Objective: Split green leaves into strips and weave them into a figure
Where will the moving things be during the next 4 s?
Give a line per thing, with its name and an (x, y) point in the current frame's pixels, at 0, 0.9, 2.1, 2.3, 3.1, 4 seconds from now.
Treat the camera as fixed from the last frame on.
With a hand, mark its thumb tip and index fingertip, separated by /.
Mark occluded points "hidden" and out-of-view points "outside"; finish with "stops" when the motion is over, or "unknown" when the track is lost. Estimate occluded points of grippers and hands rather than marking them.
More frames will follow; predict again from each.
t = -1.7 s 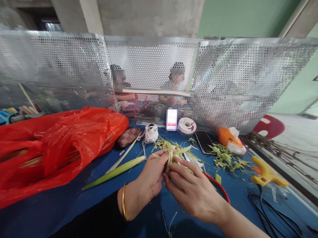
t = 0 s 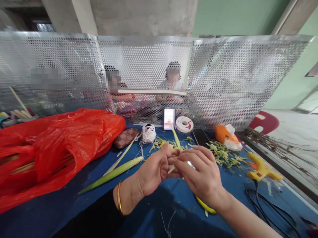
left hand: (178, 151)/(185, 156) (182, 163)/(177, 167) (182, 156)/(179, 160) (179, 154)/(179, 157) (175, 154)/(174, 157) (185, 163)/(183, 166)
right hand: (181, 164)/(174, 166) (175, 181)/(170, 182) (184, 154)/(186, 162) (179, 154)/(183, 163) (182, 166)/(176, 170) (184, 159)/(185, 164)

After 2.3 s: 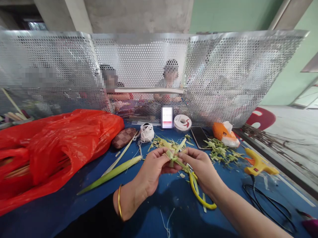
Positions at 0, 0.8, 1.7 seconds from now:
left hand: (176, 152)/(176, 156) (173, 153)/(172, 156) (183, 161)/(181, 164)
right hand: (177, 153)/(181, 161) (180, 164)/(173, 168) (182, 157)/(182, 162)

